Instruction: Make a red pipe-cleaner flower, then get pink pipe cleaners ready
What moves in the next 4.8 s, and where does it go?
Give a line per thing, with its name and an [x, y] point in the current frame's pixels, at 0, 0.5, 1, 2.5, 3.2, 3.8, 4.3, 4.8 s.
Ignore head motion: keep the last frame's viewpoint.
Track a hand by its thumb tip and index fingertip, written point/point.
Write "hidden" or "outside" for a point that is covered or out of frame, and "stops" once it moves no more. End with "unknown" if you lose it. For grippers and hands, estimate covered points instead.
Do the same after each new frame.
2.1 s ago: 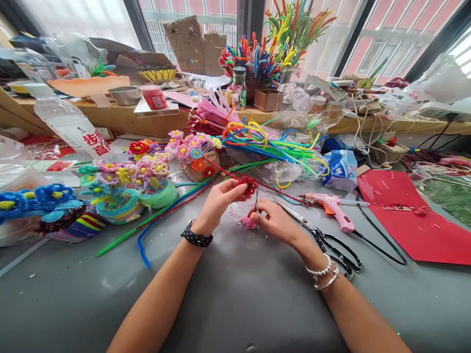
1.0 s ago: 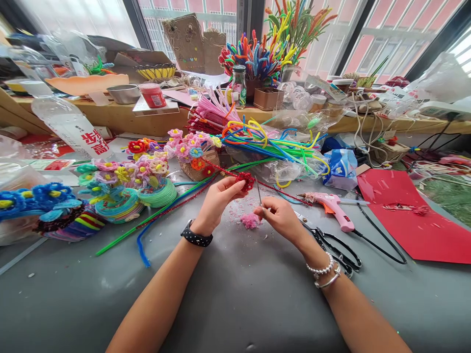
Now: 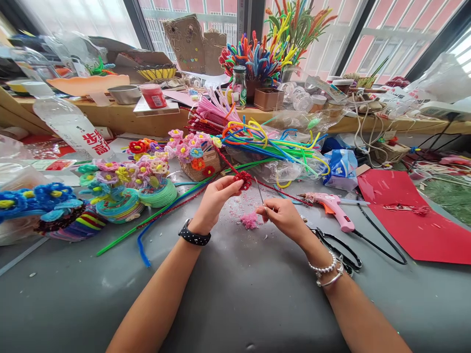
left hand: [242, 184]/[244, 184] [251, 191]/[252, 194] [247, 188]/[251, 186] [245, 187]/[245, 188] [248, 187]/[247, 190] stops
right hand: [256, 204]/[269, 223] [251, 214]/[265, 221] [255, 207]/[272, 219] [250, 220]/[272, 221] [250, 217]/[267, 221] [254, 205]/[266, 223] [255, 217]/[271, 221] [257, 213]/[278, 220]

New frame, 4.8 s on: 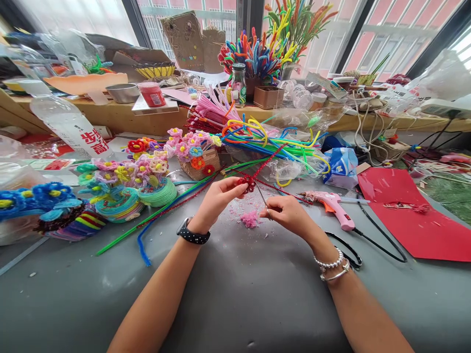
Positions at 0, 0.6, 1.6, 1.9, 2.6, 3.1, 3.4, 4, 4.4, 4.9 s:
right hand: [257, 212]/[278, 219] [258, 207]/[274, 217] [255, 207]/[272, 216] [254, 208]/[271, 217] [254, 207]/[269, 217] [256, 208]/[268, 218] [256, 207]/[268, 218] [255, 206]/[268, 219] [253, 208]/[267, 212] [251, 213]/[268, 217]

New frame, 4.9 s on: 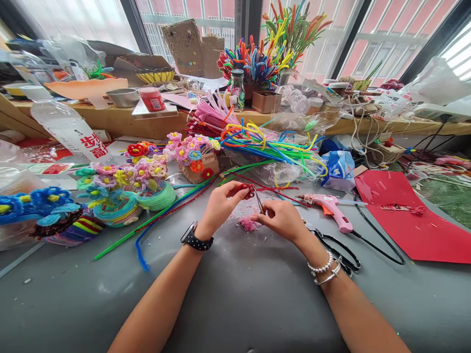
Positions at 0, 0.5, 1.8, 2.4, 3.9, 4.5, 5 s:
red pipe-cleaner flower: [247, 190] [242, 187] [242, 187] [242, 187] [235, 178] [232, 180] [260, 196]
left hand: [249, 191]/[249, 192] [245, 188]/[245, 187] [247, 191]/[249, 190] [247, 190]/[249, 190] [234, 178]/[231, 177] [235, 181]/[231, 178] [258, 199]/[257, 195]
right hand: [250, 217]/[267, 220] [256, 209]/[272, 220] [253, 216]/[268, 216] [257, 209]/[272, 218] [273, 199]/[270, 195] [280, 188]/[279, 185] [262, 200]/[260, 196]

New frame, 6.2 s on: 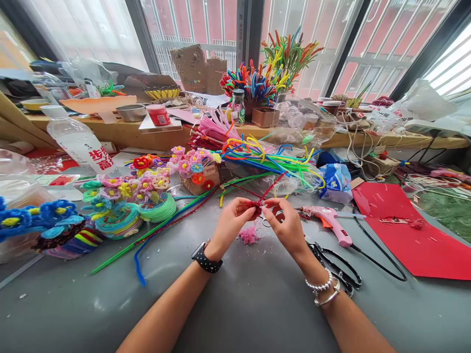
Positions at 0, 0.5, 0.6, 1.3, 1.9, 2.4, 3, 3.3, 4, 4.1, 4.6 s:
left hand: [257, 208]/[254, 206] [252, 216]/[256, 218] [252, 216]/[255, 216] [251, 216]/[253, 219] [252, 214]/[253, 215] [257, 211]/[257, 210] [261, 213]/[258, 214] [257, 207]/[255, 207] [259, 212]/[258, 212] [259, 213]/[259, 212] [260, 213]/[258, 202]
right hand: [264, 210]/[265, 206] [261, 212]/[259, 214] [261, 213]/[259, 215] [261, 214]/[258, 215] [260, 213]/[258, 209] [262, 211]/[259, 210] [265, 213]/[260, 213] [264, 211]/[259, 209] [264, 211]/[260, 214] stops

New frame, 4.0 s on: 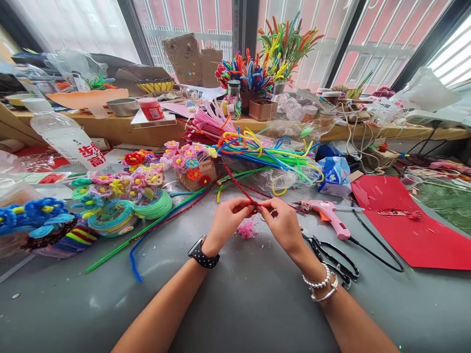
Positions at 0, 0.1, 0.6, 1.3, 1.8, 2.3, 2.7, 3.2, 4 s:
left hand: [256, 208]/[255, 208] [256, 208]/[256, 208] [257, 209]/[255, 198] [233, 192]/[233, 180] [252, 206]/[255, 203] [253, 203]/[255, 204] [256, 207]/[256, 208] [259, 215]/[263, 206] [257, 209]/[260, 207]
right hand: [261, 207]/[257, 210] [261, 208]/[258, 210] [260, 209]/[258, 211] [269, 203]/[266, 204] [265, 206]/[260, 205] [264, 204]/[260, 204] [261, 206]/[259, 209] [266, 203]/[265, 211] [265, 207]/[259, 201]

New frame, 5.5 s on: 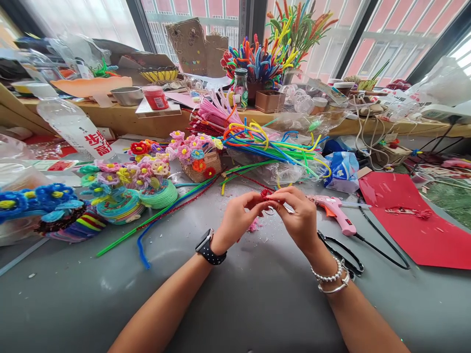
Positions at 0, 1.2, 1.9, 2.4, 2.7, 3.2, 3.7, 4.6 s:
left hand: [270, 204]/[270, 205] [264, 203]/[267, 211] [264, 202]/[271, 204] [260, 200]/[266, 205] [260, 198]/[268, 192] [258, 194]/[259, 190] [262, 198]/[262, 194] [262, 199]/[260, 194]
right hand: [271, 202]/[266, 199] [268, 206]/[268, 195] [277, 202]/[277, 191] [262, 207]/[258, 206] [273, 198]/[269, 199] [265, 201]/[265, 197] [272, 199]/[269, 198] [268, 200]/[267, 194]

